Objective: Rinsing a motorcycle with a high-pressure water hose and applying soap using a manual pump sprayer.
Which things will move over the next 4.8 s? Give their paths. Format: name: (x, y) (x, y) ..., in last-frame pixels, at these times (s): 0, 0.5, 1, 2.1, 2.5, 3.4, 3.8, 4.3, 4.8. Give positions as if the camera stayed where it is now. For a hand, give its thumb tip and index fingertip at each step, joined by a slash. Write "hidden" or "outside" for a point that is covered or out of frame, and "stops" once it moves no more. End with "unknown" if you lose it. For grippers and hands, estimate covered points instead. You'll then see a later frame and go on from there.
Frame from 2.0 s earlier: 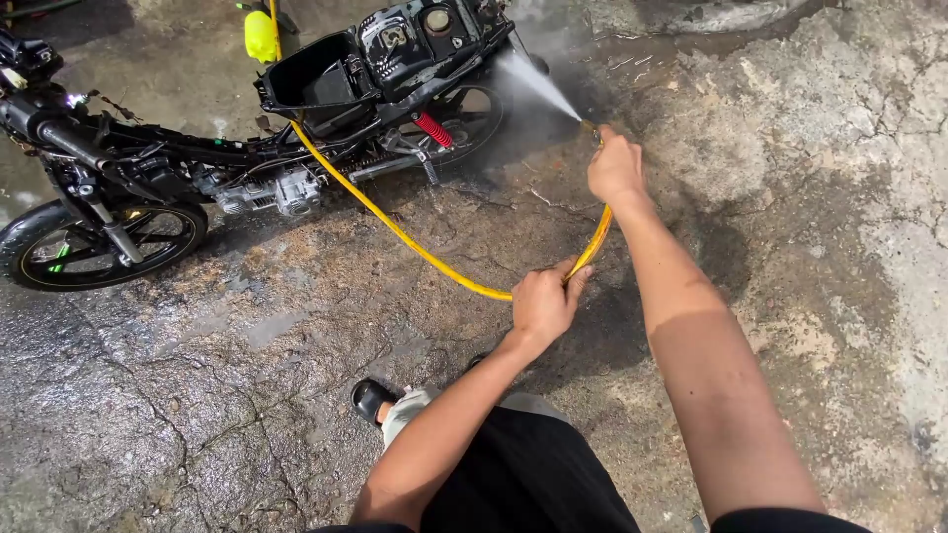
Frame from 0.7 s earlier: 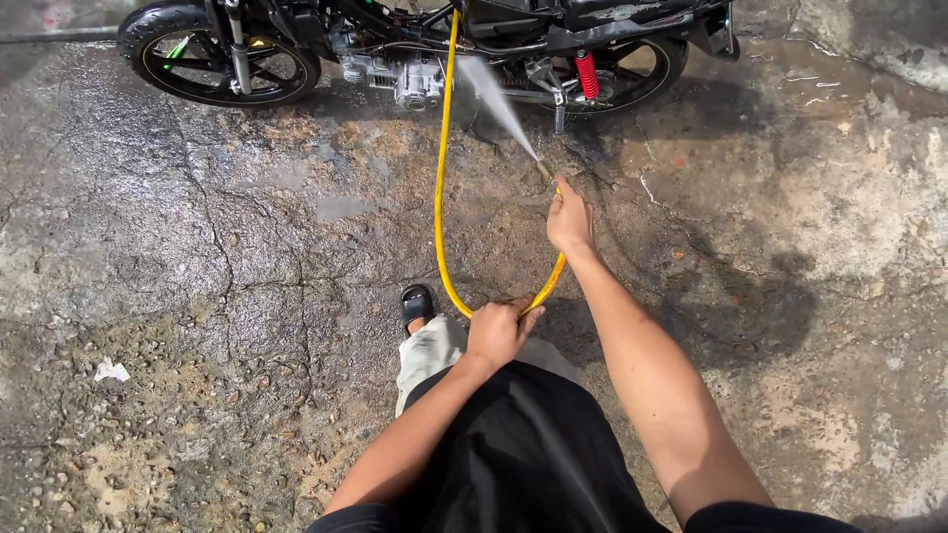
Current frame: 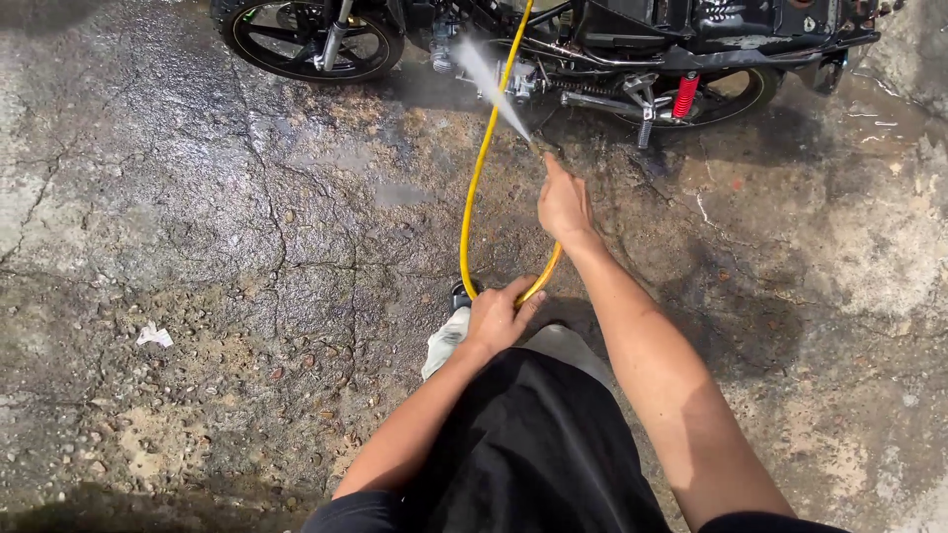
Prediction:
yellow hose with brass nozzle: (467, 278) (438, 272) (427, 268) (442, 249) (594, 281) (609, 213) (776, 190) (942, 181) outside
left hand: (540, 298)/(537, 282) (503, 286)/(505, 272) (491, 279)/(491, 265) (494, 267)/(498, 254) (585, 282)/(594, 267) (605, 14)/(572, 16) (826, 1)/(788, 1) outside/(939, 20) (942, 69)/(915, 78)
right hand: (546, 188)/(542, 160) (494, 178)/(495, 147) (457, 158)/(455, 126) (429, 151)/(420, 122) (714, 216)/(713, 190) (682, 270)/(682, 254) (814, 266)/(797, 259) outside outside

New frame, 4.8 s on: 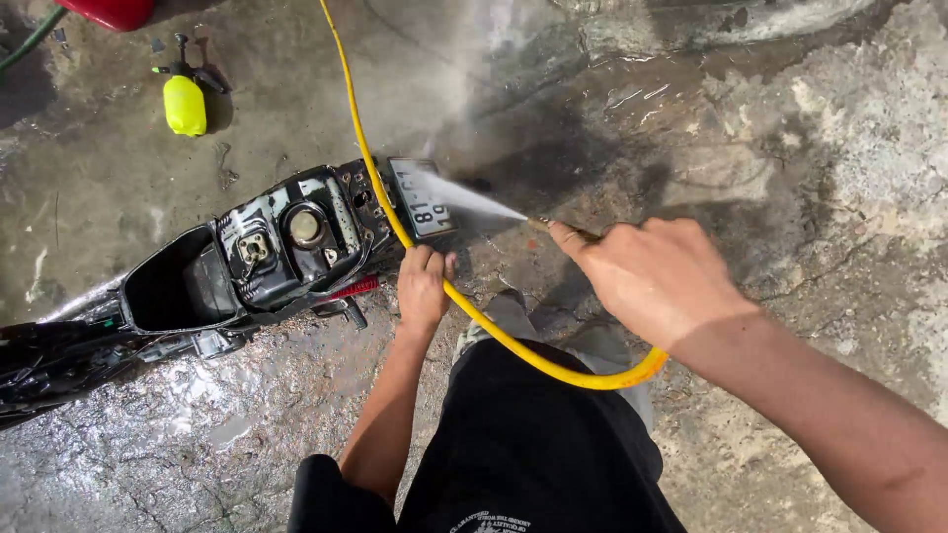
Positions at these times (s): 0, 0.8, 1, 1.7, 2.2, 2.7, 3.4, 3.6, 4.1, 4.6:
yellow hose with brass nozzle: (511, 343) (644, 78) (617, 28) outside outside outside (368, 30) (366, 60) (406, 98) (403, 91)
left hand: (453, 256)/(441, 269) (565, 107)/(565, 134) (570, 90)/(565, 98) outside outside outside (358, 10)/(371, 35) (377, 57)/(382, 70) (411, 91)/(413, 100) (410, 84)/(409, 92)
right hand: (612, 267)/(564, 240) outside outside outside outside outside (301, 87)/(303, 114) (319, 113)/(316, 136) (353, 156)/(346, 172) (352, 154)/(338, 169)

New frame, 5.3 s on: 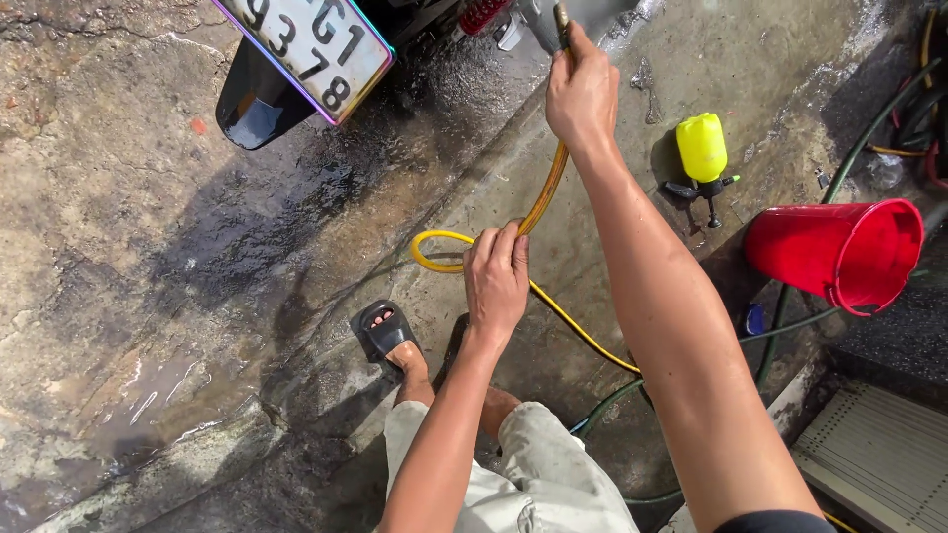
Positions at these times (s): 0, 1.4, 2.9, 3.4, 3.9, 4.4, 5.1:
yellow hose with brass nozzle: (530, 222) (558, 199) (643, 154) (642, 158) (641, 156) (622, 174) (575, 259)
left hand: (522, 239)/(520, 226) (548, 221)/(540, 204) (644, 171)/(638, 159) (647, 172)/(636, 162) (664, 173)/(637, 160) (650, 185)/(618, 191) (607, 192)/(607, 192)
right hand: (566, 57)/(567, 17) (582, 52)/(562, 57) (641, 51)/(627, 42) (646, 50)/(632, 34) (638, 48)/(623, 31) (626, 72)/(603, 68) (608, 142)/(586, 122)

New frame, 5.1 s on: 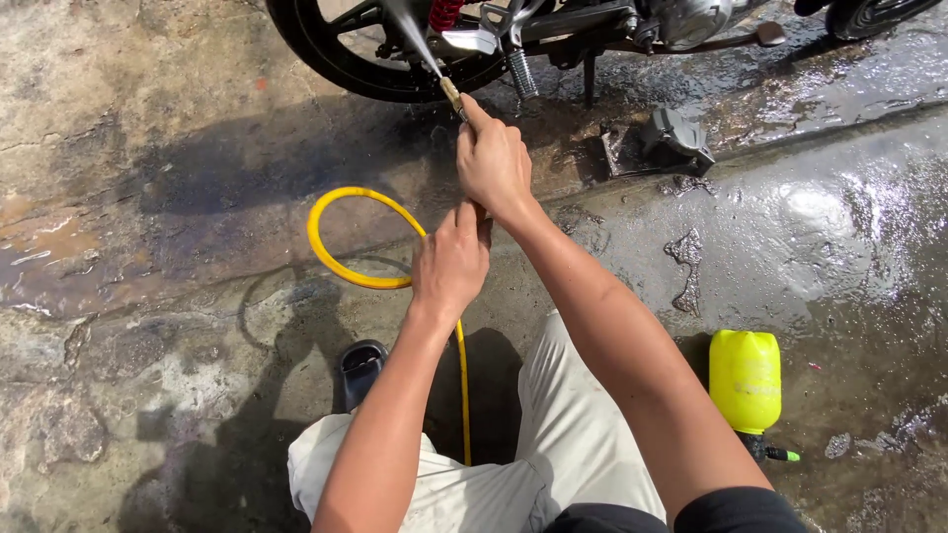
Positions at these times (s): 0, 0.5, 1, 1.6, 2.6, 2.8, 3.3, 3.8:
yellow hose with brass nozzle: (370, 281) (571, 271) (560, 263) (536, 256) (507, 310) (493, 318) (364, 384) (425, 275)
left hand: (475, 233)/(469, 228) (733, 261)/(786, 213) (710, 245)/(777, 191) (715, 232)/(757, 175) (720, 281)/(752, 225) (738, 299)/(752, 231) (623, 279)/(615, 201) (781, 241)/(815, 123)
right hand: (471, 129)/(456, 97) (812, 121)/(784, 119) (806, 72)/(779, 67) (795, 36)/(781, 34) (793, 22)/outside (777, 16)/(746, 12) unknown

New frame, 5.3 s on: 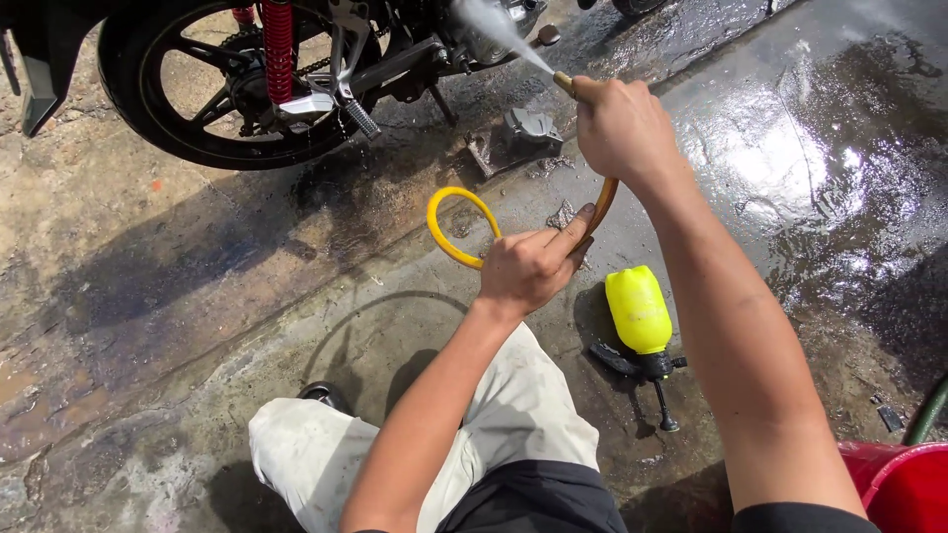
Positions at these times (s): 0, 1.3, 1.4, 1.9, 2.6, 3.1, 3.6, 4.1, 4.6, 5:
yellow hose with brass nozzle: (456, 255) (523, 218) (522, 221) (580, 250) (498, 259) (442, 242) (290, 341) (299, 283) (271, 284) (280, 265)
left hand: (560, 247)/(588, 209) (630, 212)/(663, 177) (637, 222)/(664, 181) (557, 260)/(576, 228) (487, 252)/(486, 240) (434, 241)/(426, 210) (372, 240)/(365, 229) (262, 245)/(255, 218) (239, 248)/(227, 226) (227, 205)/(214, 186)
right hand: (590, 105)/(587, 118) (704, 66)/(680, 63) (692, 82)/(673, 85) (645, 131)/(629, 120) (529, 127)/(516, 114) (459, 78)/(455, 83) (315, 141)/(308, 130) (664, 324)/(667, 336) (626, 359)/(628, 373) (670, 358)/(673, 357)

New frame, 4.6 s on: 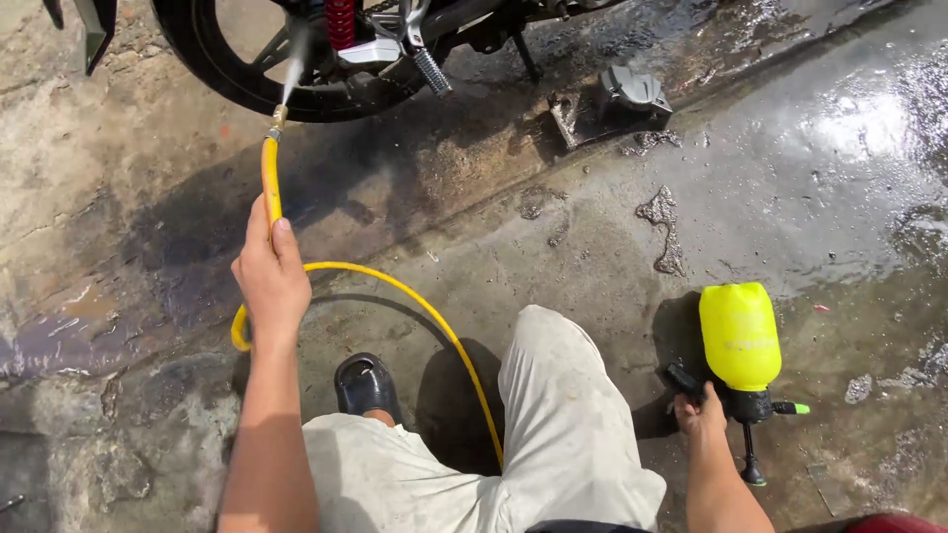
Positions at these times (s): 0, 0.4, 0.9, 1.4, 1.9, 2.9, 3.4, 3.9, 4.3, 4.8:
yellow hose with brass nozzle: (314, 266) (328, 238) (313, 212) outside outside outside outside (13, 324) (12, 308) (31, 307)
neon yellow pump sprayer: (741, 352) (725, 349) (563, 293) outside hidden outside (187, 146) (258, 208) (167, 161) (187, 191)
left hand: (280, 224)/(271, 194) (276, 167)/(265, 142) (272, 173)/(267, 150) outside/(22, 236) outside outside outside outside outside outside/(11, 316)
right hand: (705, 381)/(704, 397) (764, 393)/(768, 391) (674, 339)/(687, 330) (285, 189)/(290, 238) outside (288, 14)/(287, 64) (348, 254)/(361, 256) (344, 317)/(363, 321) (314, 333)/(339, 311) (313, 334)/(334, 327)

